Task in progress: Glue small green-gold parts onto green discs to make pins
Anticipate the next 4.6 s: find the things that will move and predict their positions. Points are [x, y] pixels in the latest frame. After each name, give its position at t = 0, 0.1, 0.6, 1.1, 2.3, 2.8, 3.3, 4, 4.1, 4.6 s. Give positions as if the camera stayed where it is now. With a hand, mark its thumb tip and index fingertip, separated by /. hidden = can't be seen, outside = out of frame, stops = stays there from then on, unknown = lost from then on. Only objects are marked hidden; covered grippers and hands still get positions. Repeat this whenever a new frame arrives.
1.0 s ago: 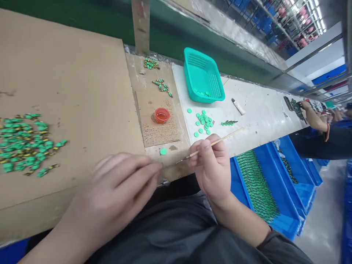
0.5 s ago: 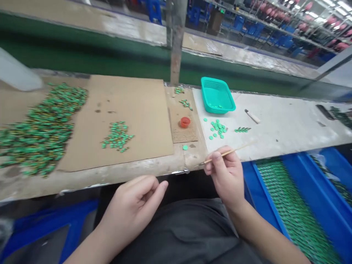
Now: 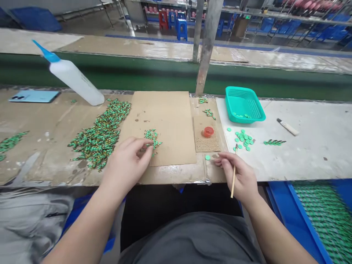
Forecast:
thin wooden glue brush: [234, 175] [231, 175] [234, 175] [240, 178] [222, 158] [229, 162] [247, 152] [252, 147] [250, 148] [243, 148]
small green-gold part: hidden hidden hidden hidden [192, 166] [202, 160] [210, 157] [214, 158] stops
left hand: [151, 146]/[153, 145] [143, 141]/[145, 141] [123, 120]/[114, 128] [162, 141]/[159, 140] [186, 168]/[186, 166] [197, 158]/[199, 159] [207, 155]/[209, 155] [213, 157]/[213, 159] [212, 157]/[213, 159] [210, 159]/[213, 158]
right hand: [223, 160]/[217, 156] [221, 162]/[216, 159] [221, 163]/[217, 163] [222, 164]/[219, 164] [213, 158]/[213, 161] [220, 160]/[220, 158] [241, 159]/[232, 141] [238, 154]/[251, 131] [237, 153]/[247, 131] [228, 153]/[228, 162]

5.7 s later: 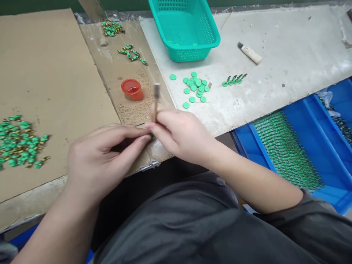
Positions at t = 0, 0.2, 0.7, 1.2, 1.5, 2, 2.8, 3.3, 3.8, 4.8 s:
thin wooden glue brush: [155, 109] [172, 114] [164, 119] [158, 125] [150, 119] [190, 122] [235, 143] [257, 140] [251, 154] [183, 135]
green disc: [152, 136] [153, 135] hidden hidden hidden hidden [212, 90] [215, 86] [218, 83] [218, 83]
small green-gold part: [151, 135] [152, 135] hidden hidden hidden hidden [216, 82] [219, 80] stops
right hand: [143, 126]/[148, 135] [148, 129]/[158, 141] [145, 134]/[148, 137] [139, 136]/[147, 140] [141, 130]/[146, 136] [165, 132]/[175, 141] [223, 146]/[222, 157] [248, 140]/[244, 149] [252, 154]/[229, 145] [160, 120]/[158, 122]

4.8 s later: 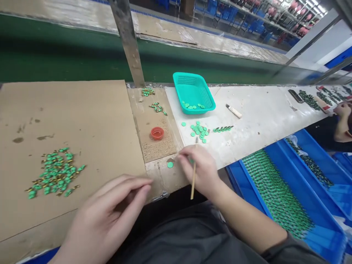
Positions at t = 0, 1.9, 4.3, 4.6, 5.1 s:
thin wooden glue brush: [194, 170] [210, 150] [184, 116] [190, 160] [190, 160]
green disc: [170, 164] [161, 168] [165, 168] [164, 166] [164, 165]
left hand: [145, 188]/[148, 185] [157, 173]/[157, 168] [158, 192]/[163, 179] [158, 195]/[166, 177] [157, 192]/[165, 175]
right hand: [178, 157]/[176, 159] [195, 140]/[190, 139] [159, 130]/[160, 134] [168, 160]/[163, 161] [167, 158]/[164, 161]

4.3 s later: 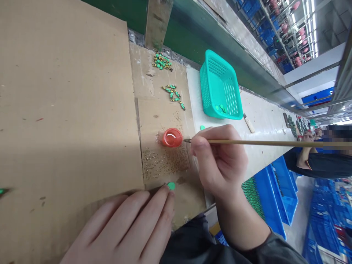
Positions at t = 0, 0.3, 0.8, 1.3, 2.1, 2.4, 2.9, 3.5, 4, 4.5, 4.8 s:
thin wooden glue brush: [267, 143] [252, 215] [234, 201] [246, 228] [240, 220] [238, 217] [269, 160] [222, 133] [279, 206] [239, 221] [238, 220]
left hand: [159, 226]/[169, 204] [161, 234]/[175, 205] [159, 230]/[175, 202] [159, 236]/[178, 207] [157, 238]/[177, 208] [158, 235]/[176, 207] [160, 226]/[176, 198] [164, 224]/[171, 204] [160, 229]/[175, 199] [161, 233]/[177, 204] [157, 234]/[176, 208]
right hand: [194, 142]/[195, 150] [198, 194]/[193, 198] [188, 184]/[185, 190] [190, 200]/[187, 205] [185, 199]/[183, 203] [183, 193]/[185, 204] [200, 154]/[197, 159] [181, 134]/[180, 143] [201, 177]/[198, 182] [186, 202]/[183, 204] [186, 202]/[183, 204]

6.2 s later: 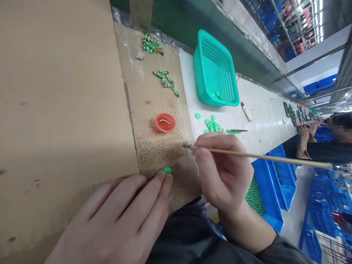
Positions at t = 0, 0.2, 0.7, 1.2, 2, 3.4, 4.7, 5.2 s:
thin wooden glue brush: [257, 156] [229, 119] [212, 118] [246, 157] [229, 192] [222, 210] outside outside
green disc: [167, 170] [166, 170] [167, 170] [167, 168] [167, 170] [165, 182] stops
left hand: [154, 211]/[171, 188] [157, 204]/[168, 188] [161, 203]/[167, 191] [157, 207]/[169, 186] [152, 210]/[172, 189] unknown
right hand: [196, 151]/[194, 149] [185, 121]/[181, 124] [176, 118]/[172, 124] [187, 142]/[185, 142] [183, 179]/[179, 181] [197, 186]/[191, 189] [202, 233]/[183, 245] unknown

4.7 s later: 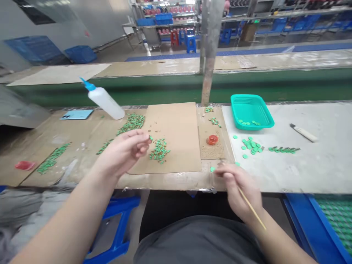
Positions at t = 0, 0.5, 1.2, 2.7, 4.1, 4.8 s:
thin wooden glue brush: [245, 197] [227, 181] [239, 161] [236, 156] [214, 157] [232, 152]
small green-gold part: [151, 139] [199, 170] [200, 166] [214, 165] hidden [214, 166]
left hand: [155, 133]/[146, 141] [201, 168]/[194, 168] [201, 164]/[195, 166] [211, 165]/[214, 165] [210, 164]/[211, 166] [213, 167]/[213, 163]
right hand: [222, 171]/[214, 173] [194, 175]/[202, 181] [240, 160]/[234, 155] [229, 160]/[227, 165] [217, 162]/[213, 165] [222, 159]/[222, 164]

